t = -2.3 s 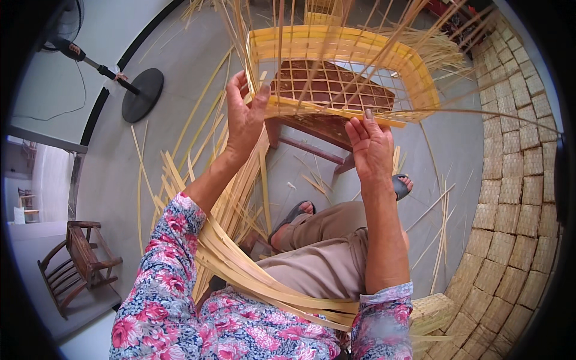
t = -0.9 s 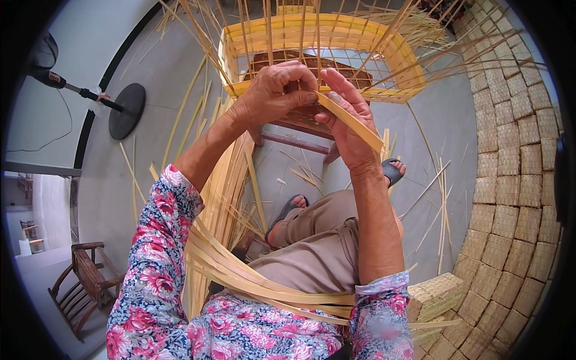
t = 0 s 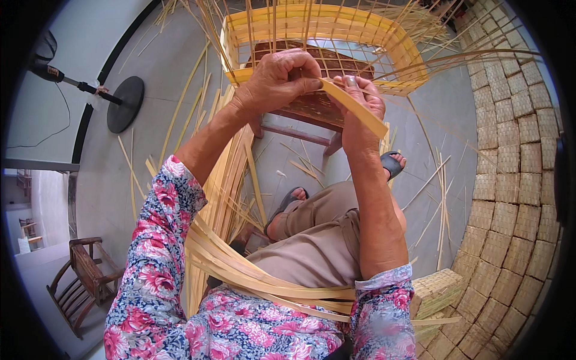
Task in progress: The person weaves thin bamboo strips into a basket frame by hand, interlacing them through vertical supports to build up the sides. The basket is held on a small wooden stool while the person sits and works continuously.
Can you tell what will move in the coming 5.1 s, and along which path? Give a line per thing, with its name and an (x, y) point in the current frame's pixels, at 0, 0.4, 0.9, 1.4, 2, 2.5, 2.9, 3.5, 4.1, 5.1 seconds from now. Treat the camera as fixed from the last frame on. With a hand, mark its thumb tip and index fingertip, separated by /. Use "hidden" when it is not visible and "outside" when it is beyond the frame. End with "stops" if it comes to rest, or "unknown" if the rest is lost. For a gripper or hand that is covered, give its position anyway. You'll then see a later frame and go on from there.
yellow woven bamboo basket: (322, 50) (322, 47) (325, 48) (312, 67) (305, 65) stops
flat yellow bamboo strip: (322, 84) (325, 73) (324, 74) (305, 92) (302, 91) stops
left hand: (320, 84)/(316, 78) (321, 72)/(322, 69) (321, 76)/(317, 71) (291, 88)/(286, 86) (291, 91)/(286, 86) (287, 95)/(285, 86) stops
right hand: (352, 77)/(345, 79) (350, 72)/(345, 73) (332, 72)/(332, 64) (346, 96)/(337, 99) (349, 91)/(342, 97) (354, 90)/(346, 96) stops

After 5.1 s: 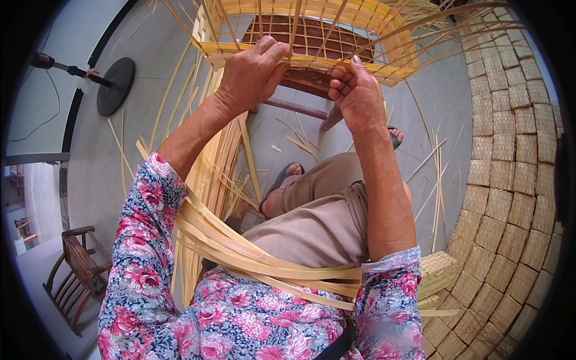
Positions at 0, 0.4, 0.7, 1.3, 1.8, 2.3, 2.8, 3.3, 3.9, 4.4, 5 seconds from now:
yellow woven bamboo basket: (306, 34) (306, 35) (306, 34) (308, 34) (315, 28) (313, 25) (310, 25) (314, 20) (311, 20) (310, 19) (303, 20)
flat yellow bamboo strip: (301, 59) (301, 60) (301, 60) (301, 60) (302, 57) (317, 59) (338, 64) (344, 60) (348, 52) (348, 62) (274, 43)
left hand: (284, 63)/(287, 51) (285, 62)/(286, 53) (285, 62)/(286, 52) (286, 61)/(286, 53) (277, 72)/(284, 57) (303, 58)/(310, 49) (319, 65)/(331, 55) (332, 69)/(331, 59) (338, 52)/(334, 44) (336, 58)/(331, 52) (330, 46)/(333, 40)
right hand: (357, 59)/(344, 66) (356, 59)/(344, 67) (356, 59)/(344, 66) (355, 59)/(344, 67) (350, 59)/(341, 65) (361, 62)/(350, 68) (353, 63)/(350, 70) (353, 63)/(354, 57) (370, 74)/(365, 71) (368, 72)/(366, 74) (366, 76)/(368, 73)

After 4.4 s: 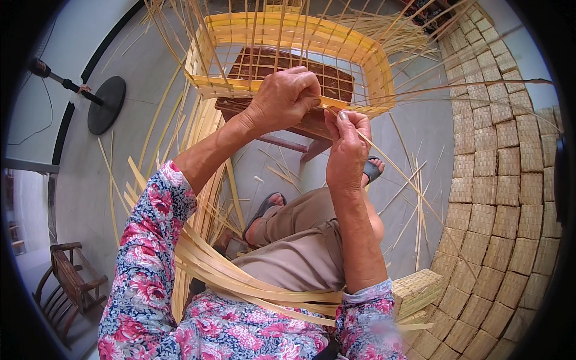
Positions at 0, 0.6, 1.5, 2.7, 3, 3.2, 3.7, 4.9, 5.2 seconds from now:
yellow woven bamboo basket: (292, 61) (291, 60) (284, 76) (295, 77) (294, 70) stops
flat yellow bamboo strip: (326, 102) (258, 83) (285, 113) hidden hidden hidden hidden hidden hidden
bunch of flat bamboo strips: (234, 279) (234, 279) (234, 279) (231, 269) (217, 257) (228, 255) (234, 256) (224, 248) (224, 248)
long flat bamboo strip: hidden hidden hidden hidden hidden hidden (223, 244) (264, 107) (274, 116)
left hand: (315, 98)/(310, 93) (309, 85)/(313, 79) (274, 102)/(296, 83) (215, 260)/(215, 254) (217, 241)/(214, 235) (225, 241)/(220, 233) (212, 239)/(208, 230) (295, 137)/(295, 124) (326, 142)/(325, 132)
right hand: (344, 111)/(342, 113) (342, 114)/(345, 109) (316, 109)/(319, 120) (365, 150)/(362, 144) (259, 252)/(258, 242) (263, 265)/(268, 262) (268, 264)/(273, 258) (409, 189)/(406, 191) (376, 168)/(372, 173)

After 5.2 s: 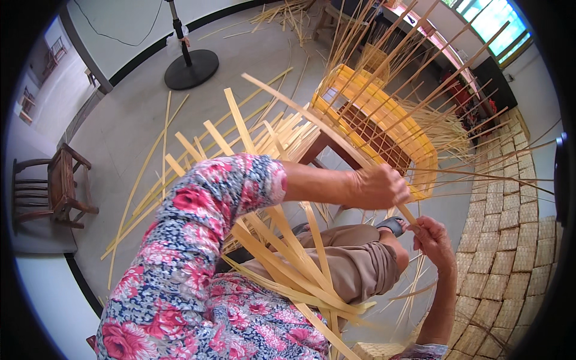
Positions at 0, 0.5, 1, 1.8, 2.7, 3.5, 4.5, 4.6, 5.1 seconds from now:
yellow woven bamboo basket: (374, 130) (374, 130) (374, 130) (373, 135) (384, 145) (379, 129) (368, 122) (371, 123) (384, 132)
long flat bamboo strip: (362, 162) (374, 181) (371, 150) (363, 133) (366, 140) (363, 103) (453, 269) (451, 248) (436, 183)
left hand: (394, 196)/(397, 188) (363, 168)/(369, 161) (363, 92)/(355, 78) (416, 135)/(429, 101) (438, 187)/(433, 168) (430, 185)/(432, 181) (428, 177)/(428, 174) (430, 181)/(430, 179) (469, 100)/(462, 79)
right hand: (415, 227)/(411, 230) (407, 228)/(405, 232) (394, 179)/(394, 178) (375, 154)/(377, 156) (367, 149)/(366, 149) (402, 196)/(402, 191) (503, 217)/(501, 206) (478, 196)/(474, 185) (437, 194)/(433, 194)

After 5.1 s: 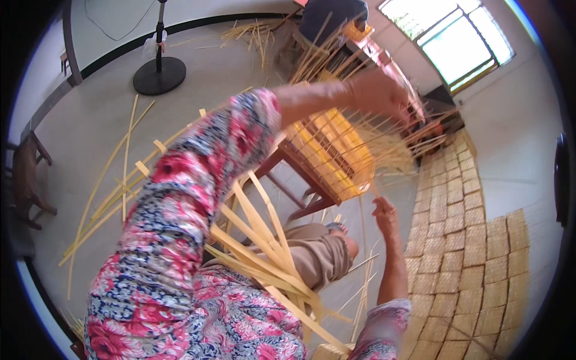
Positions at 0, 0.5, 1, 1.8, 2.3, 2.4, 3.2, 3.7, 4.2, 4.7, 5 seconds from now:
yellow woven bamboo basket: (328, 151) (328, 151) (324, 144) (323, 144) (324, 140) (325, 146) (338, 173) (335, 178) (331, 186) (334, 186) (342, 163)
long flat bamboo strip: (374, 191) (374, 184) (359, 190) (355, 194) (350, 195) (338, 190) (325, 188) (319, 192) (313, 194) (314, 190) (325, 179)
left hand: (401, 122)/(398, 107) (303, 82)/(308, 73) (289, 105)/(288, 104) (299, 141)/(320, 133) (298, 154)/(315, 146) (302, 169)/(315, 164) (326, 181)/(328, 179) (315, 188)/(320, 185) (307, 190)/(312, 188) (311, 188)/(316, 185) (310, 175)/(309, 171)
right hand: (378, 203)/(374, 203) (382, 202)/(378, 205) (372, 210)/(369, 214) (365, 207)/(362, 205) (353, 204)/(349, 205) (340, 197)/(337, 199) (329, 194)/(327, 189) (324, 193)/(328, 200) (315, 193)/(323, 201) (315, 192)/(322, 197) (332, 184)/(332, 185)

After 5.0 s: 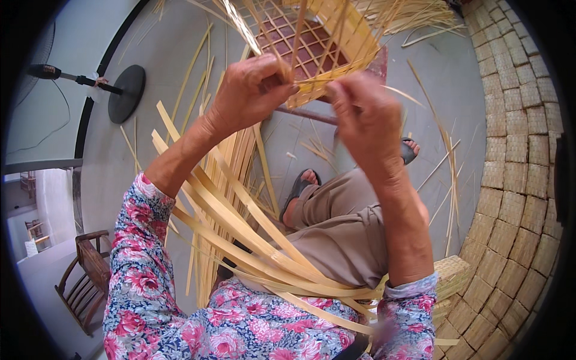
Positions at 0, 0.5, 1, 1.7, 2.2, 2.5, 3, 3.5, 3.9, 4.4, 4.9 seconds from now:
yellow woven bamboo basket: (313, 43) (295, 20) (285, 4) (291, 12) (296, 12) (299, 14) (303, 9) (300, 5) (303, 6) (309, 9) (309, 11)
long flat bamboo strip: (320, 81) (348, 68) (372, 133) (358, 117) (362, 113) (375, 100) (387, 106) (392, 99) (400, 79) (402, 74) (378, 46)
left hand: (294, 88)/(287, 83) (287, 83)/(282, 80) (293, 84)/(284, 76) (298, 88)/(289, 80) (300, 85)/(289, 77) (301, 77)/(292, 72) (302, 80)/(296, 73) (300, 80)/(290, 75) (299, 72)/(293, 71) (295, 71)/(284, 72) (291, 67)/(285, 68)
right hand: (332, 86)/(337, 86) (401, 54)/(390, 48) (311, 79)/(292, 54) (370, 43)/(357, 58) (369, 35)/(380, 0) (422, 14)/outside (387, 35)/(376, 26) (459, 79)/(443, 75) (454, 85)/(439, 86) (463, 87)/(441, 88) (455, 81)/(420, 54)

